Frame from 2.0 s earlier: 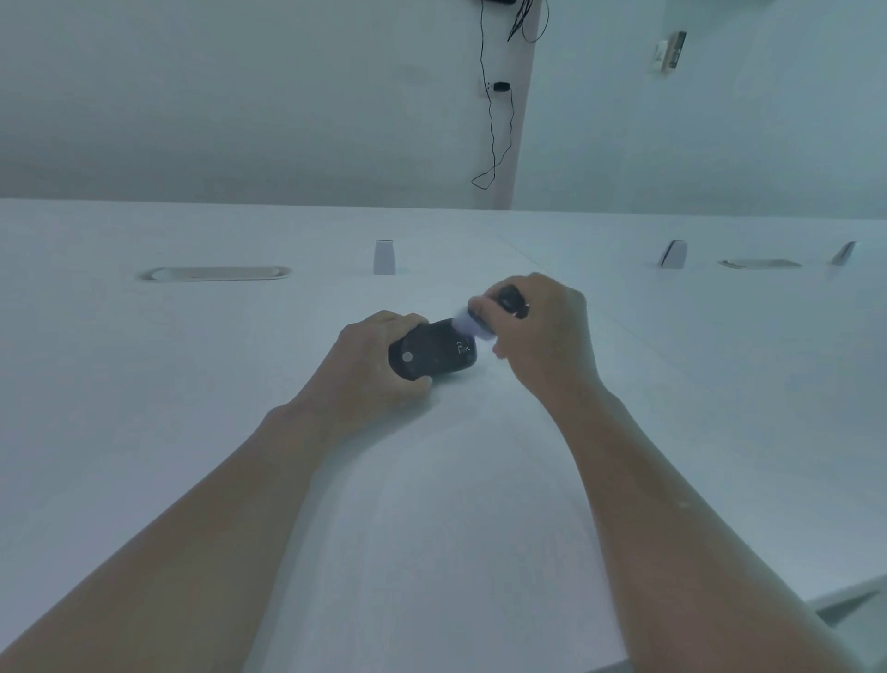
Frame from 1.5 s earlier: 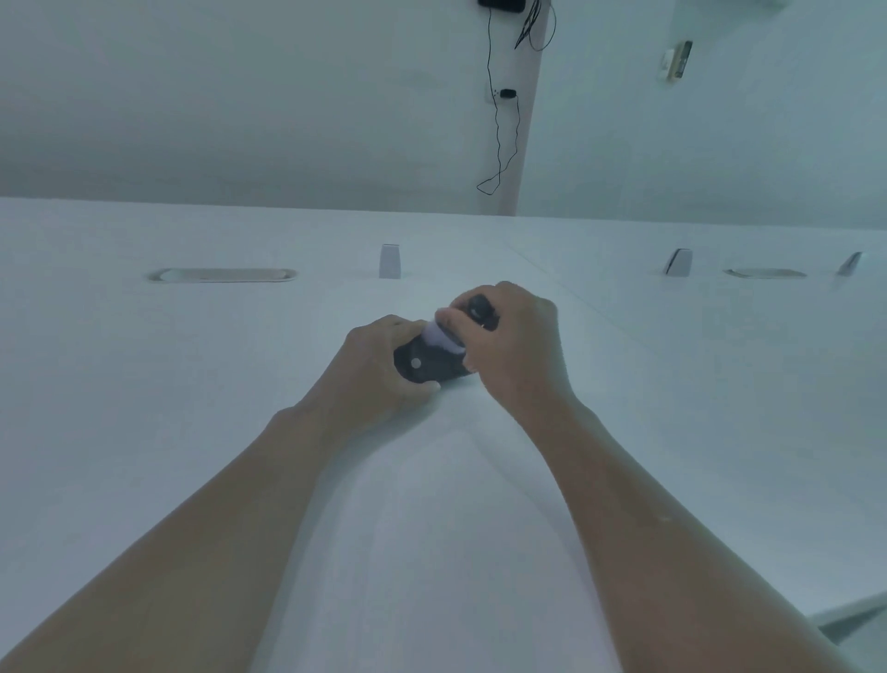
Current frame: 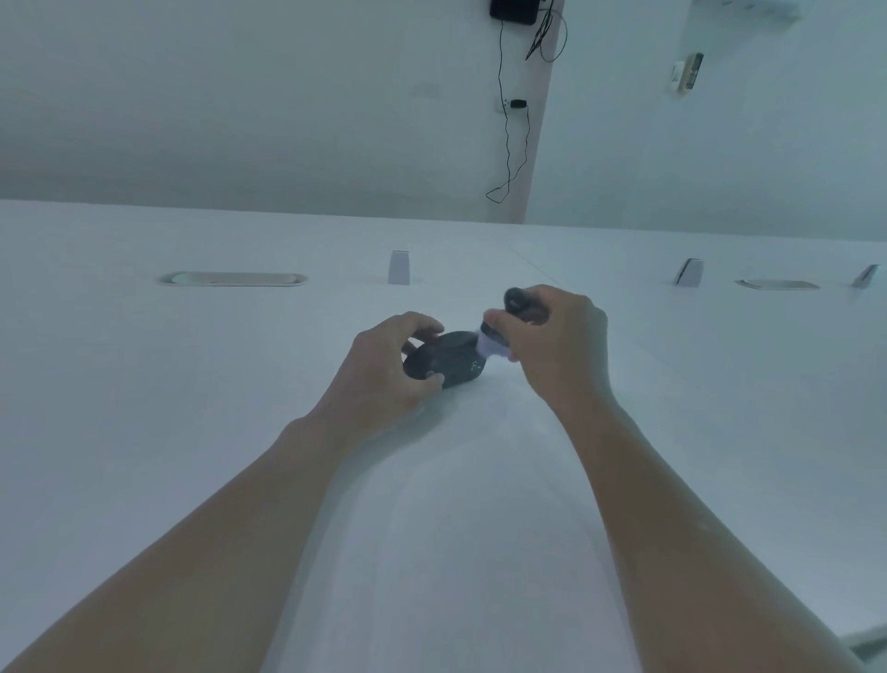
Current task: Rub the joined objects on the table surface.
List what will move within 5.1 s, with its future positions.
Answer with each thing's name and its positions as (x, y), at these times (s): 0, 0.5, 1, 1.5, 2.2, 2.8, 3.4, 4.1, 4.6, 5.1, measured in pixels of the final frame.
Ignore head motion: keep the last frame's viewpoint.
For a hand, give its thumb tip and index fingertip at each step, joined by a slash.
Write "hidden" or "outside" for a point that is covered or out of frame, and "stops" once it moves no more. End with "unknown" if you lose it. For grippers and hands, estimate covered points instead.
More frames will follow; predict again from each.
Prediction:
black computer mouse: (445, 359) (455, 361) (462, 369) (457, 389) (440, 372) (441, 364) (449, 358) (462, 355) (467, 354) (447, 355)
black-handled brush with lilac bristles: (503, 325) (503, 325) (515, 345) (476, 340) (448, 333) (466, 316) (493, 318) (499, 296) (502, 297) (487, 304)
left hand: (433, 377)/(442, 336) (445, 382)/(461, 347) (469, 390)/(469, 359) (466, 410)/(448, 349) (463, 400)/(447, 359) (456, 387)/(453, 342) (475, 374)/(459, 302) (491, 397)/(458, 296) (491, 399)/(463, 302) (465, 376)/(442, 328)
right hand: (493, 311)/(505, 314) (494, 306)/(499, 326) (516, 335)/(517, 353) (476, 310)/(483, 331) (443, 315)/(451, 325) (467, 291)/(472, 300) (491, 279)/(503, 301) (497, 268)/(499, 287) (498, 273)/(503, 287) (498, 272)/(497, 300)

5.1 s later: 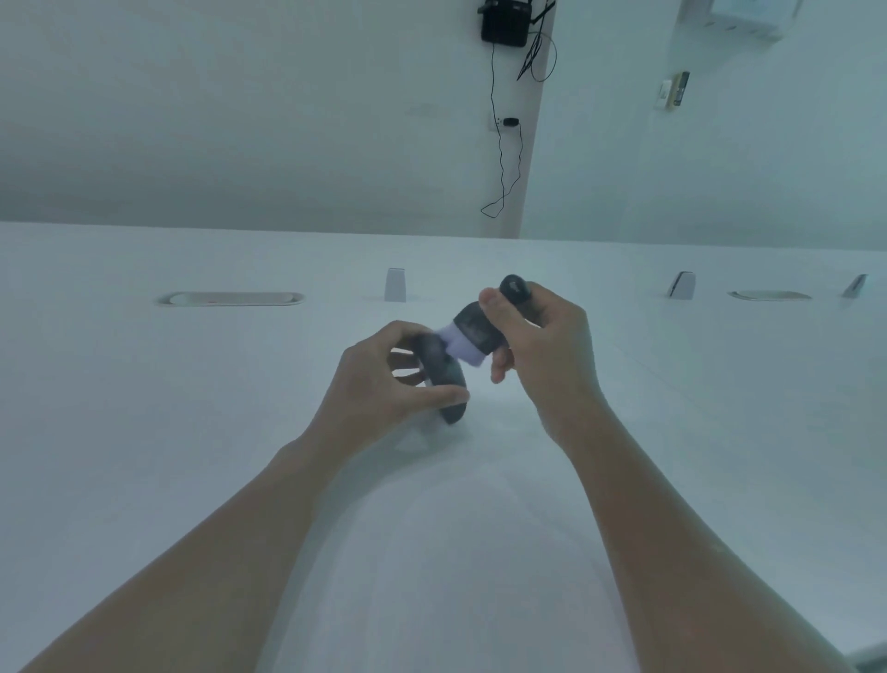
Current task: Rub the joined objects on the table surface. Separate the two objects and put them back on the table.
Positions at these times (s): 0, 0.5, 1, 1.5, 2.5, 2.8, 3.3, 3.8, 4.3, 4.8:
black computer mouse: (442, 375) (437, 377) (443, 376) (441, 388) (461, 389) (457, 390) (442, 386) (428, 365) (425, 367) (428, 373)
black-handled brush with lilac bristles: (481, 323) (480, 356) (476, 346) (489, 350) (507, 332) (492, 338) (501, 356) (491, 341) (485, 341) (485, 330)
left hand: (460, 395)/(437, 348) (456, 397)/(435, 361) (462, 392)/(447, 375) (442, 418)/(441, 365) (453, 422)/(462, 362) (454, 421)/(456, 363) (445, 420)/(457, 369) (447, 373)/(436, 331) (447, 398)/(433, 338) (429, 409)/(445, 349)
right hand: (491, 293)/(490, 320) (470, 334)/(481, 353) (464, 324)/(471, 331) (484, 325)/(489, 341) (509, 305)/(514, 327) (492, 310)/(499, 330) (503, 329)/(502, 346) (496, 311)/(493, 329) (490, 310)/(487, 333) (497, 310)/(495, 327)

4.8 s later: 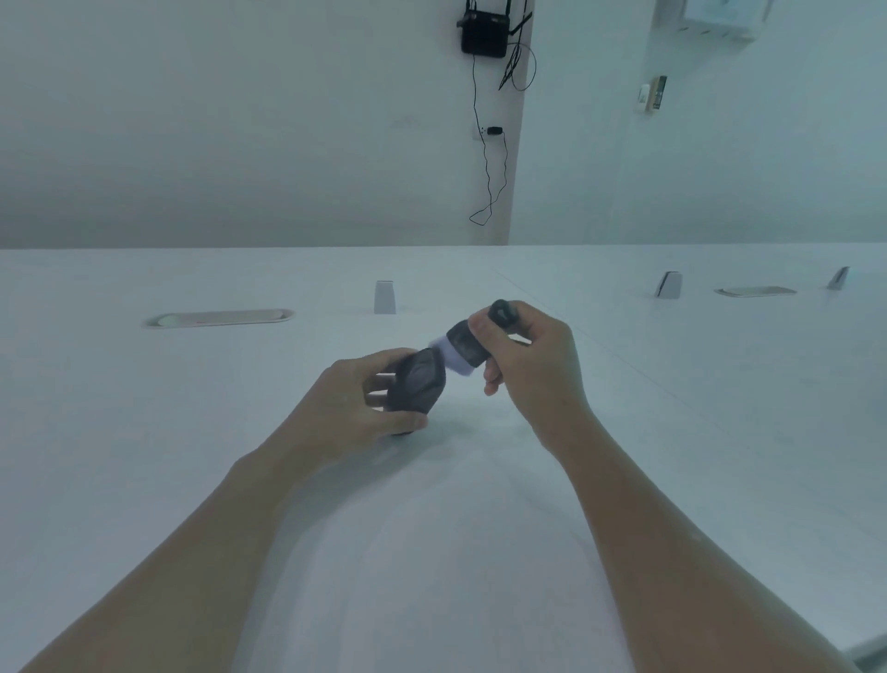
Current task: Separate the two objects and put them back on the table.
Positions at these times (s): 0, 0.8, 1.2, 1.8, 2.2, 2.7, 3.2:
black computer mouse: (416, 386) (406, 394) (396, 357) (390, 354) (403, 375) (346, 385) (360, 402)
black-handled brush with lilac bristles: (471, 340) (458, 348) (448, 324) (445, 384) (469, 339) (445, 387) (444, 395)
left hand: (419, 421)/(432, 361) (422, 412)/(427, 360) (398, 359)/(418, 357) (391, 350)/(410, 358) (411, 378)/(421, 355) (374, 399)/(331, 372) (393, 400)/(334, 373)
right hand: (482, 320)/(481, 337) (470, 323)/(464, 343) (466, 328)/(455, 321) (450, 375)/(447, 383) (479, 329)/(474, 337) (474, 405)/(464, 403) (464, 412)/(463, 406)

